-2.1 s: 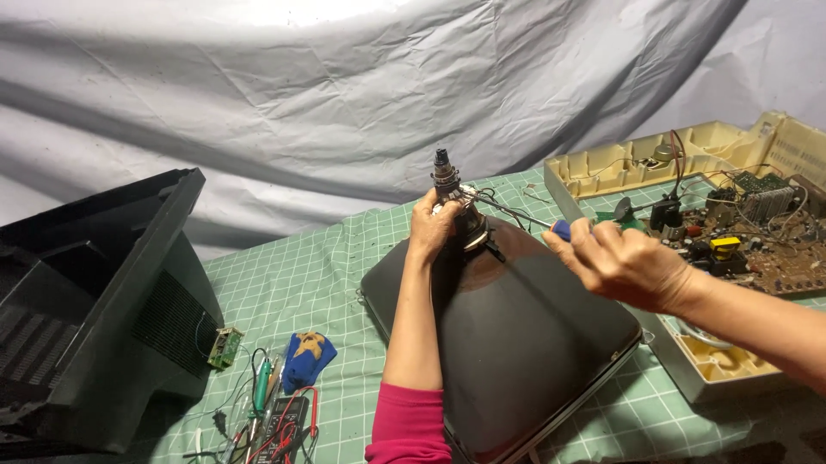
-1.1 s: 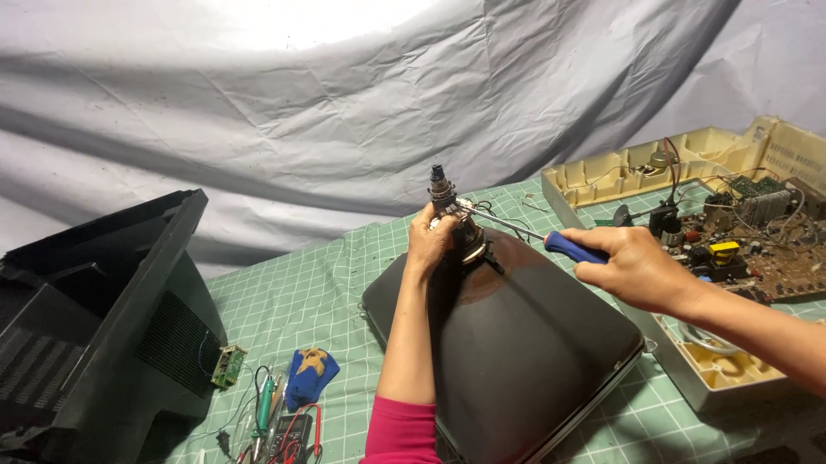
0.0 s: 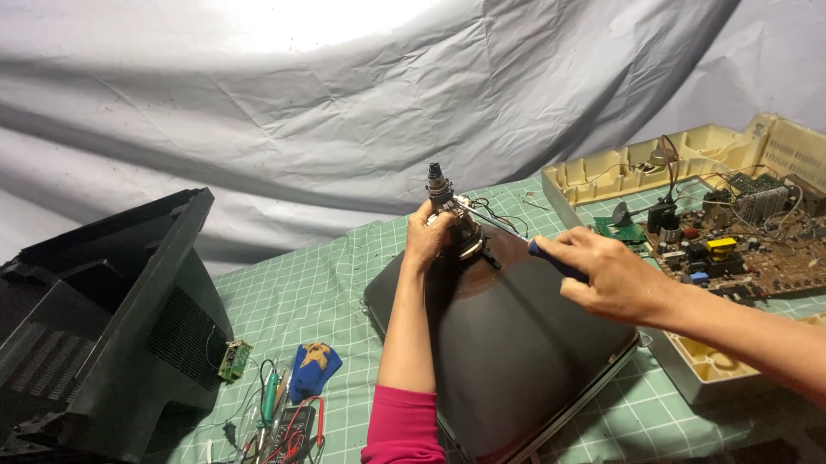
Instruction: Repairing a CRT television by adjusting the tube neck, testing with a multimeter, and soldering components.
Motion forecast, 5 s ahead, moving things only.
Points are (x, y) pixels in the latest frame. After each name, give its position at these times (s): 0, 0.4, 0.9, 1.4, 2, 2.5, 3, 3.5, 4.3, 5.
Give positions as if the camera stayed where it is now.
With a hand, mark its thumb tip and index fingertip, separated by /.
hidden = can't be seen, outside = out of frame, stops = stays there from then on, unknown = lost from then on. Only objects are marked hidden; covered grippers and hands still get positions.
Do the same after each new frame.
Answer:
blue and orange screwdriver: (534, 246) (538, 240) (540, 236) (538, 236) (539, 242) (544, 232) (536, 243) (539, 238) (543, 241) (547, 245)
right hand: (566, 276)/(534, 238) (557, 259)/(555, 236) (571, 254)/(553, 228) (575, 251)/(549, 234) (560, 249)/(551, 242) (562, 245)/(556, 224) (564, 271)/(548, 239) (561, 248)/(555, 229) (573, 250)/(556, 233) (568, 268)/(559, 236)

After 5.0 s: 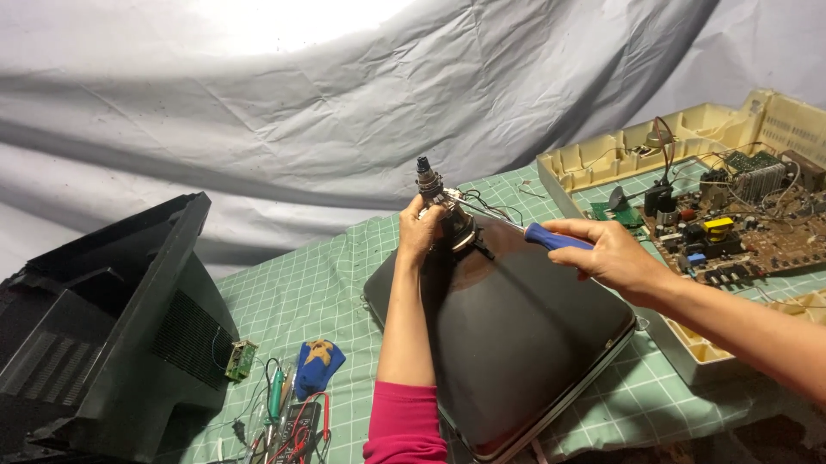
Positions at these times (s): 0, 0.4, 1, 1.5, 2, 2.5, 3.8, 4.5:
right hand: (551, 254)/(542, 222) (559, 250)/(547, 221) (559, 252)/(533, 239) (557, 272)/(531, 222) (546, 246)/(537, 234) (549, 257)/(528, 233) (563, 252)/(545, 234) (554, 264)/(561, 237)

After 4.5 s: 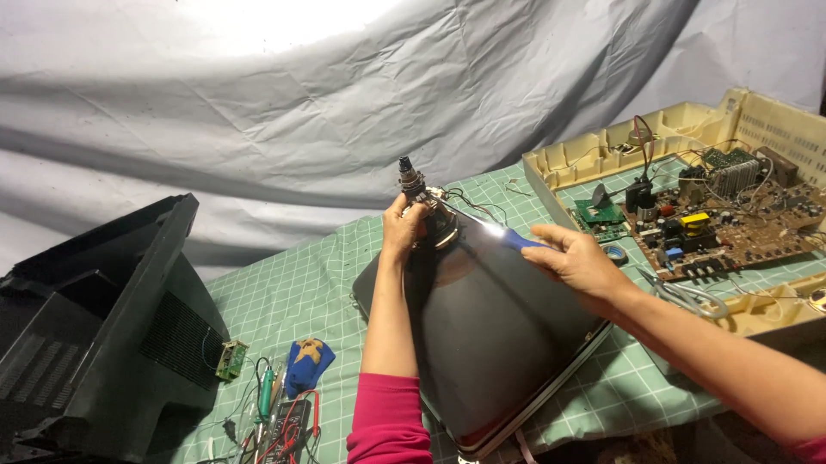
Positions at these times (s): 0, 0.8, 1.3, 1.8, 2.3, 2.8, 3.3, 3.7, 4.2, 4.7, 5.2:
right hand: (525, 254)/(534, 229) (537, 251)/(511, 227) (520, 260)/(500, 225) (515, 258)/(513, 237) (528, 261)/(500, 239) (522, 277)/(508, 228) (522, 235)/(510, 231) (539, 245)/(515, 223) (524, 271)/(508, 228) (522, 250)/(515, 233) (528, 254)/(506, 234)

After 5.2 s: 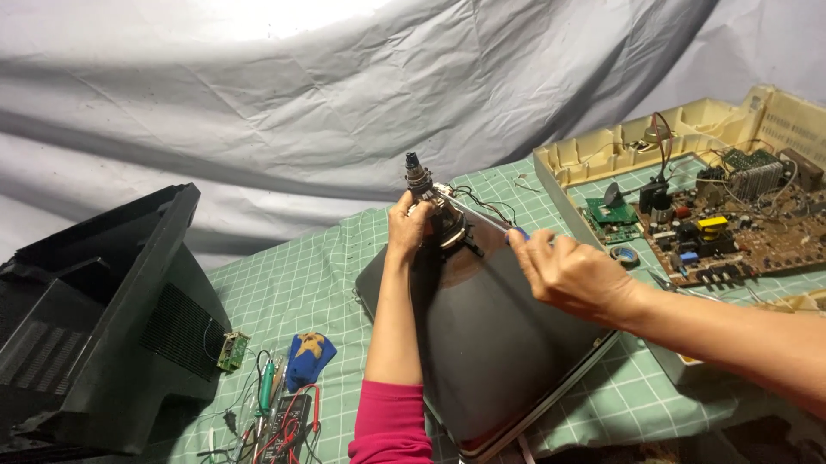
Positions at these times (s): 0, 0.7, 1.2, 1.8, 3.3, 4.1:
blue and orange screwdriver: (512, 233) (519, 237) (517, 232) (514, 243) (523, 236) (515, 254)
right hand: (537, 254)/(515, 233) (541, 266)/(528, 244) (560, 249)/(528, 222) (537, 282)/(523, 234) (542, 267)/(533, 239) (539, 291)/(527, 245)

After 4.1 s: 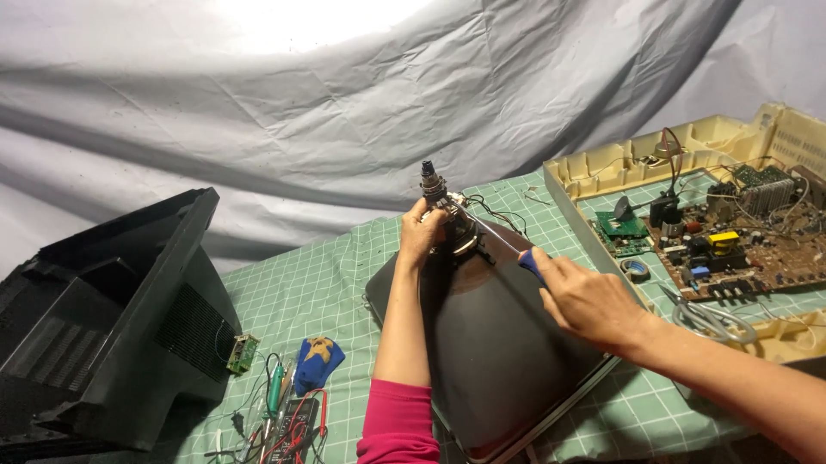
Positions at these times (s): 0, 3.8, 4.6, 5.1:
blue and orange screwdriver: (523, 256) (612, 368) (523, 415) (381, 410)
left hand: (447, 213)/(446, 205) (414, 280)/(402, 263) (549, 419)/(538, 400) (391, 407)/(397, 411)
right hand: (545, 292)/(534, 248) (623, 376)/(616, 401) (564, 457)/(565, 422) (539, 450)/(529, 405)

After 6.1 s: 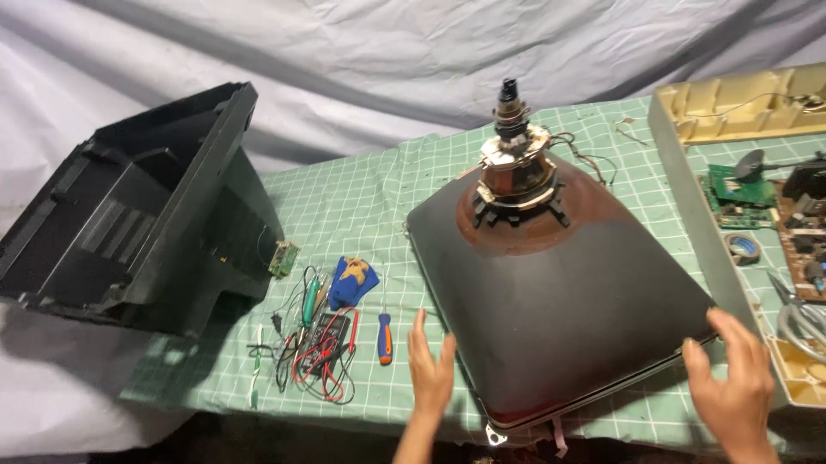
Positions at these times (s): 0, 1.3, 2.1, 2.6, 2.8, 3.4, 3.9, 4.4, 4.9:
CRT picture tube: (549, 277) (542, 277) (551, 268) (535, 277) (539, 272) (516, 273) (500, 257) (500, 272) (535, 263)
left hand: (447, 335)/(421, 310) (500, 398)/(465, 365) (413, 196)/(417, 197) (404, 202)/(419, 206) (400, 206)/(413, 210) (398, 210)/(409, 212) (391, 210)/(402, 216) (375, 245)/(384, 248) (388, 301)/(387, 311)
right hand: (689, 347)/(709, 318) (698, 301)/(694, 285) (618, 346)/(634, 312) (625, 348)/(636, 312) (628, 342)/(637, 303) (711, 351)/(731, 318) (742, 350)/(735, 308) (735, 327)/(734, 300) (720, 322)/(715, 299)

